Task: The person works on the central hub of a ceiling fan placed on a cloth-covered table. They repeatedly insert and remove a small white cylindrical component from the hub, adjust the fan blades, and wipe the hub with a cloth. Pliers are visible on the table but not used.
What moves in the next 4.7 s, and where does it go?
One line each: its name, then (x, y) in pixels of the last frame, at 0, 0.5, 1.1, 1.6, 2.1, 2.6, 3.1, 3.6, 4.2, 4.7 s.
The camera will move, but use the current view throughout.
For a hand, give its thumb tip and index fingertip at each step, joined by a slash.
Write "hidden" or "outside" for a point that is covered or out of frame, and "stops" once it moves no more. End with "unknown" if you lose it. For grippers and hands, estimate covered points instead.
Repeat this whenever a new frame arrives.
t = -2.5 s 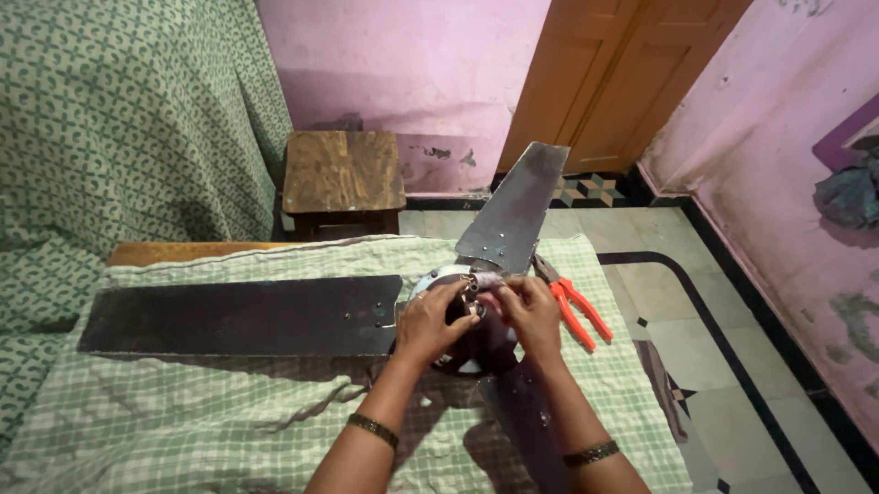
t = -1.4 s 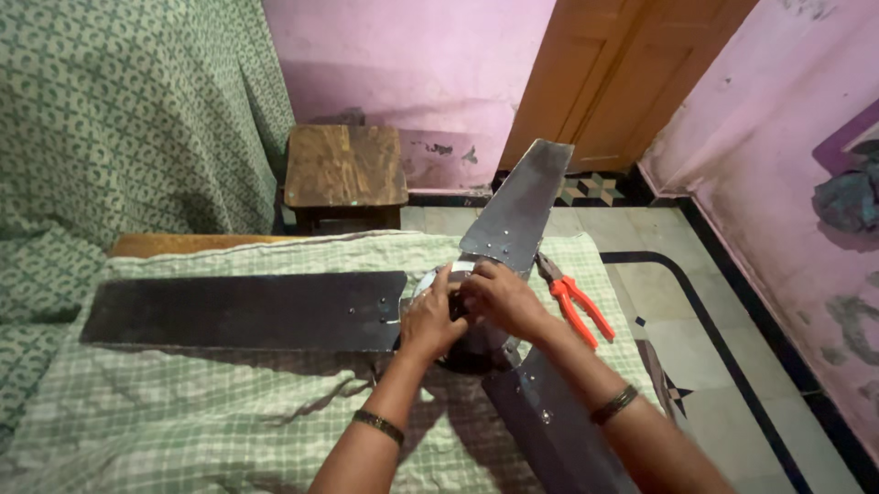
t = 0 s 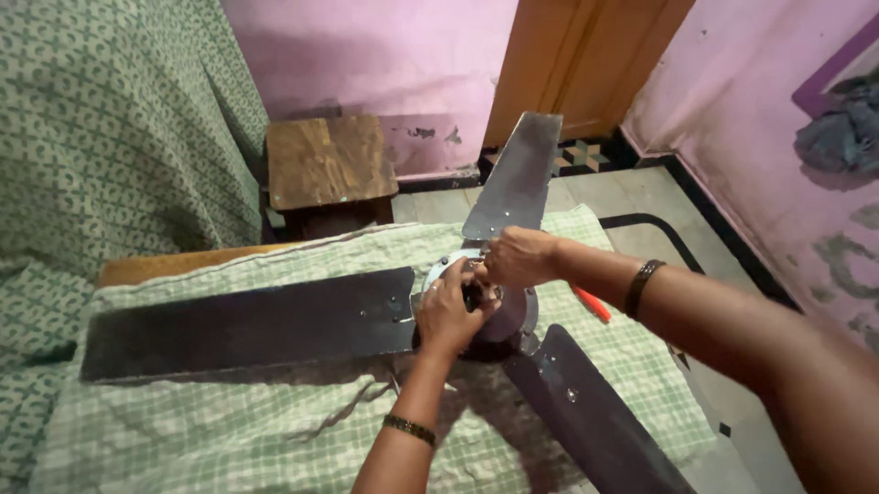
small white cylindrical capacitor: hidden hidden (475, 260) (469, 255) (441, 258) (431, 259) (424, 262) hidden hidden hidden
small pink-red cleaning rag: hidden hidden hidden (521, 329) (516, 306) hidden hidden hidden hidden (509, 318)
left hand: (497, 302)/(461, 257) (492, 307)/(463, 260) (492, 303)/(461, 263) (488, 300)/(469, 275) (477, 297)/(467, 284) (473, 302)/(465, 282) (462, 301)/(460, 278) (469, 291)/(467, 272) stops
right hand: (491, 277)/(497, 268) (490, 285)/(493, 274) (508, 251)/(514, 276) (515, 291)/(512, 288) (521, 274)/(520, 268) (481, 289)/(471, 260) (491, 284)/(474, 268) (483, 271)/(490, 261) (492, 292)/(499, 280) (508, 290)/(502, 293)

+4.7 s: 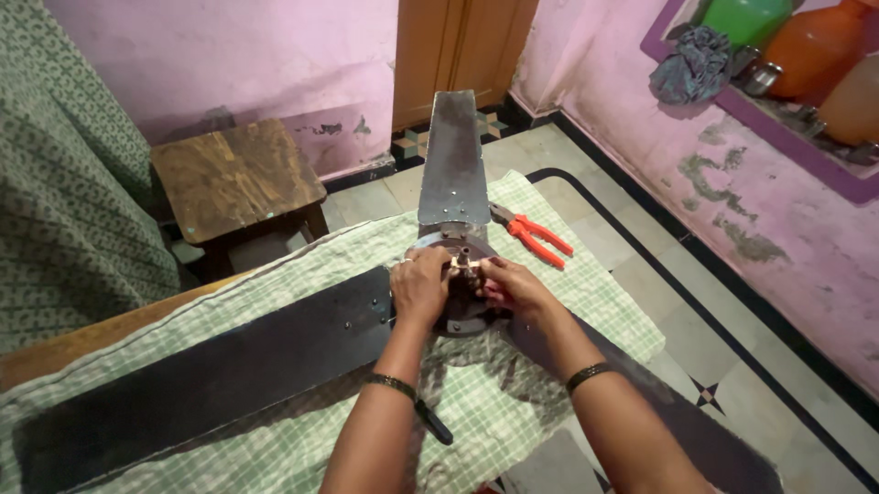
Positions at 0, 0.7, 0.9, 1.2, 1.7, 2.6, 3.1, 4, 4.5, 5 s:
small white cylindrical capacitor: hidden hidden (419, 263) (422, 248) (422, 248) (422, 248) (432, 234) hidden hidden hidden
small pink-red cleaning rag: (489, 288) (482, 285) (447, 286) (447, 325) hidden hidden hidden hidden hidden hidden
left hand: (453, 270)/(446, 262) (438, 285)/(426, 250) (414, 272)/(403, 250) (400, 281)/(389, 258) (387, 277)/(381, 251) (375, 283)/(360, 246) (372, 287)/(359, 246) (371, 285)/(358, 247) (373, 279)/(347, 243) (374, 276)/(350, 244)
right hand: (483, 263)/(476, 267) (486, 289)/(494, 264) (461, 294)/(452, 269) (457, 331)/(440, 317) (407, 303)/(409, 298) (401, 298)/(395, 287) (409, 273)/(405, 268) (397, 258)/(393, 257) (395, 282)/(398, 277) (412, 252)/(413, 253)

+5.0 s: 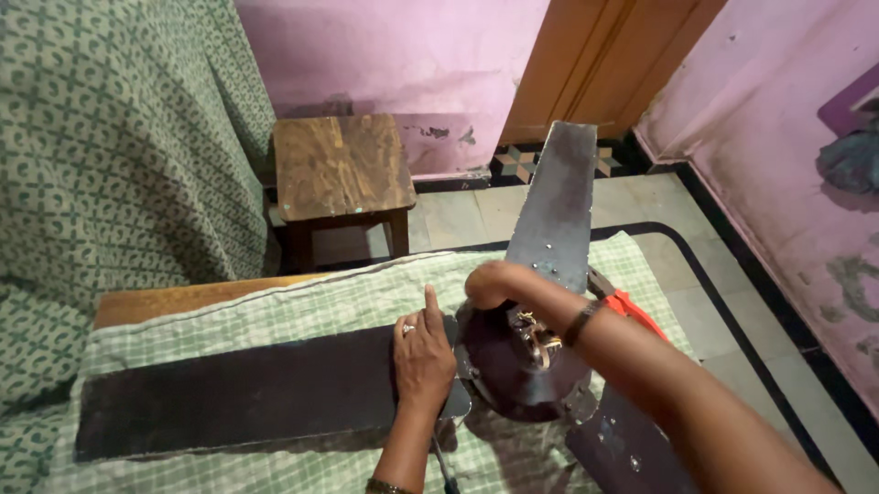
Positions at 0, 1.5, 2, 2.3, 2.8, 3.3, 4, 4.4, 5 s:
small pink-red cleaning rag: hidden (567, 305) (549, 295) (496, 285) (532, 302) (576, 323) (578, 345) (556, 388) (526, 385)
left hand: (437, 324)/(423, 285) (467, 326)/(460, 299) (484, 341)/(470, 304) (485, 343)/(469, 308) (484, 342)/(467, 308) (484, 343)/(469, 311) (480, 344)/(464, 315) (479, 347)/(464, 319) (464, 343)/(464, 325)
right hand: (482, 297)/(483, 298) (577, 311)/(572, 302) (551, 296)/(539, 292) (526, 290)/(519, 282) (535, 295)/(528, 289) (570, 313)/(569, 327) (589, 358)/(585, 348) (546, 439)/(530, 416) (506, 445)/(488, 415)

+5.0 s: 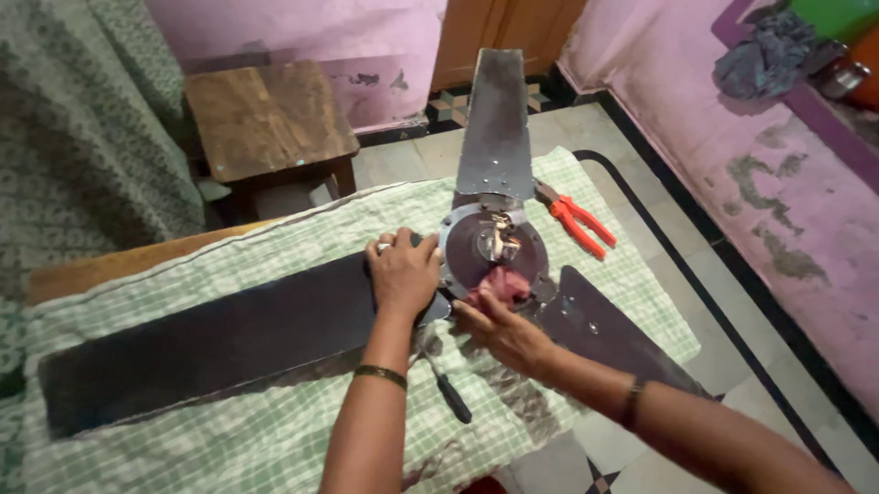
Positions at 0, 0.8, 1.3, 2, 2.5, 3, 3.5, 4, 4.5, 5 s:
small pink-red cleaning rag: (500, 287) (508, 281) (457, 280) (473, 304) (468, 307) (524, 282) (476, 260) (484, 278) (492, 295) (482, 286)
left hand: (438, 255)/(436, 239) (438, 253)/(437, 237) (433, 245)/(432, 227) (423, 246)/(423, 228) stops
right hand: (491, 341)/(471, 320) (530, 275)/(518, 269) (471, 301)/(452, 287) (494, 338)/(477, 321) (490, 345)/(470, 326) (545, 290)/(532, 278) (460, 301)/(449, 277) (434, 238)/(439, 229) (512, 296)/(497, 274) (489, 295)/(496, 268)

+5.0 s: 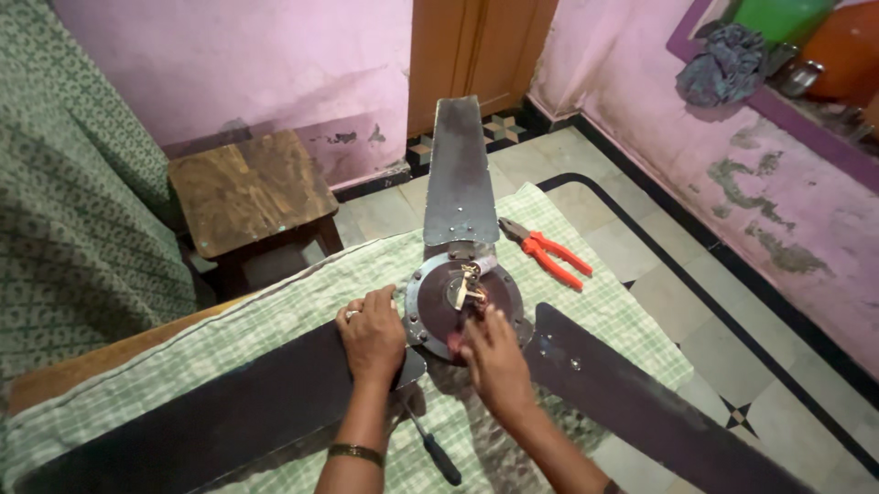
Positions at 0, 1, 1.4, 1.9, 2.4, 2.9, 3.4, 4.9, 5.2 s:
small white cylindrical capacitor: (485, 263) (431, 275) (451, 321) stops
small pink-red cleaning rag: (460, 340) (409, 263) (460, 264) (524, 290) (491, 262) (524, 305) (541, 303) (495, 278) (433, 262)
right hand: (468, 349)/(472, 320) (415, 264)/(413, 265) (466, 264)/(457, 255) (533, 287)/(524, 282) (489, 262)/(487, 273) (522, 290)/(516, 288) (546, 287)/(543, 282) (493, 277)/(485, 263) (437, 266)/(441, 266)

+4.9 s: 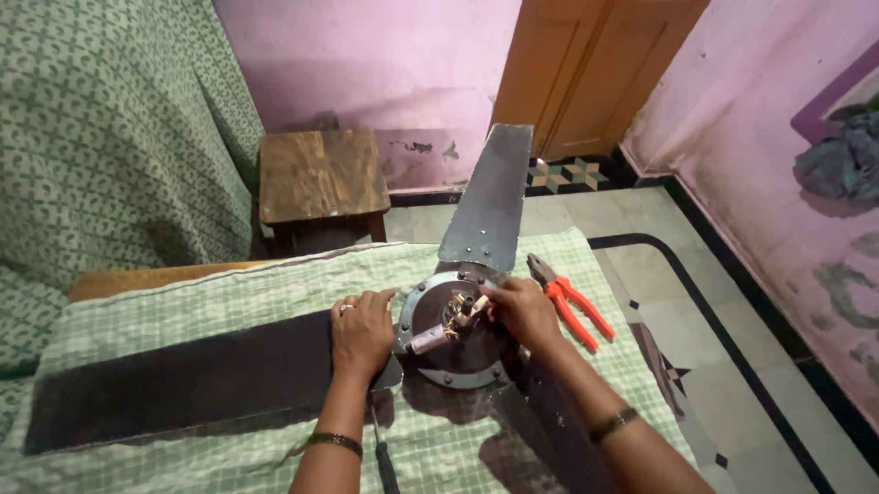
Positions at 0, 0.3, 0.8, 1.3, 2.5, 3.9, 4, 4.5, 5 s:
small pink-red cleaning rag: (492, 307) (440, 275) (418, 276) (405, 334) hidden (434, 295) (461, 278) (450, 259) (446, 252)
left hand: (389, 307)/(392, 291) (385, 306)/(387, 289) (378, 303)/(372, 279) (374, 307)/(379, 286) (311, 301)/(316, 295) (387, 301)/(374, 294) stops
right hand: (490, 306)/(486, 290) (442, 280)/(447, 281) (432, 280)/(431, 279) (401, 351)/(407, 336) (283, 360)/(275, 324) (434, 282)/(436, 278) (473, 277)/(467, 276) (449, 249)/(440, 223) (450, 246)/(437, 221)

